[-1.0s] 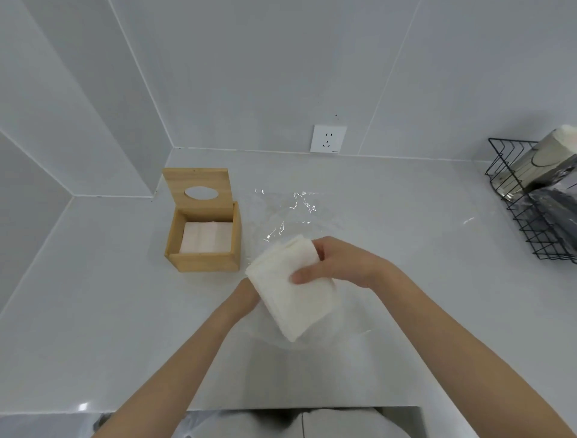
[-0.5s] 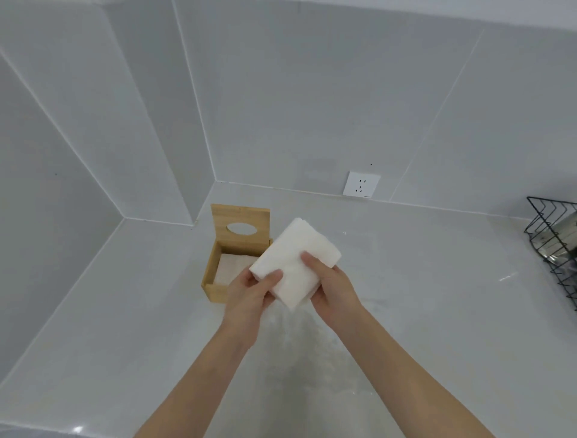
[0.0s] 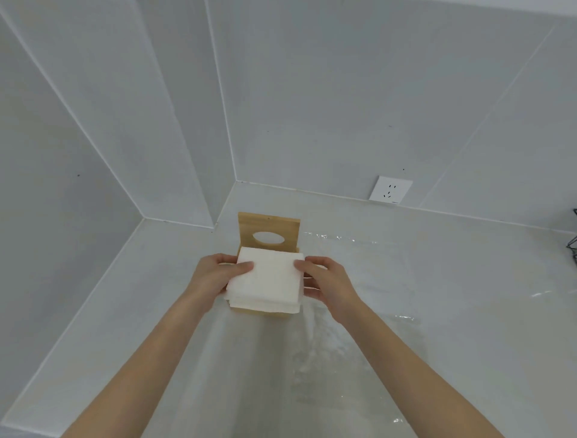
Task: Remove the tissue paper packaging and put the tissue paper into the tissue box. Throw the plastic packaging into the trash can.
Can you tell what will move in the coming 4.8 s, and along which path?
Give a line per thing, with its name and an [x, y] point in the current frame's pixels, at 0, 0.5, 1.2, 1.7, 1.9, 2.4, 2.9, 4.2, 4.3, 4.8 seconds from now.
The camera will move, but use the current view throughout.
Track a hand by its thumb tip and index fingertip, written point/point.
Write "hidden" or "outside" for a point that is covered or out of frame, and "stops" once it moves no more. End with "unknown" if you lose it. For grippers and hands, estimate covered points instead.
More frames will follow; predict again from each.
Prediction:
wooden tissue box lid with oval hole: [269, 235] [269, 235] [269, 235] [269, 235] [269, 235] [269, 237] [265, 272] stops
clear plastic packaging: [356, 321] [356, 321] [356, 321] [356, 321] [356, 321] [356, 321] [356, 321] [367, 330] [370, 333] [405, 370]
left hand: [252, 266]/[245, 263] [243, 257]/[240, 254] [241, 264]/[237, 269] [238, 283]/[246, 253] [237, 280]/[246, 257] [252, 218]/[260, 203] [252, 295]/[248, 302] [341, 340]/[316, 296] [343, 331]/[315, 294] [341, 316]/[325, 290]
right hand: [296, 266]/[301, 261] [290, 261]/[294, 258] [287, 283]/[285, 276] [293, 280]/[296, 269] [293, 283]/[296, 271] [295, 218]/[287, 214] [286, 303]/[277, 300] [414, 324]/[421, 329] [415, 328]/[423, 330] [460, 326]/[468, 314]

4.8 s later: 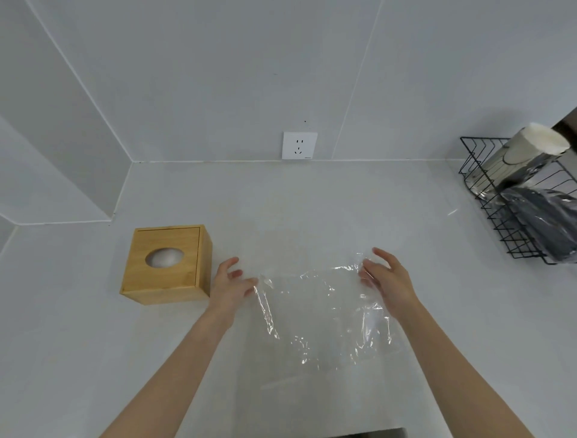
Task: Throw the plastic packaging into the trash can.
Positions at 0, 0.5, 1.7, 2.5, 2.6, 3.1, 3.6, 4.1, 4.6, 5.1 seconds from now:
clear plastic packaging: [323, 314] [299, 270] [302, 253] [289, 237] [291, 249] [277, 283] [277, 271] [175, 347] outside outside
left hand: [256, 281]/[240, 259] [235, 230]/[234, 211] [273, 238]/[281, 231] [239, 240]/[260, 225] [238, 243]/[251, 240] [251, 261]/[259, 247] [234, 254]/[215, 225] [146, 371]/[151, 361] outside outside
right hand: [364, 263]/[371, 250] [361, 235]/[361, 217] [332, 225]/[327, 223] [337, 242]/[326, 231] [339, 242]/[330, 236] [324, 265]/[317, 236] [301, 263]/[295, 257] [205, 344]/[198, 347] outside outside

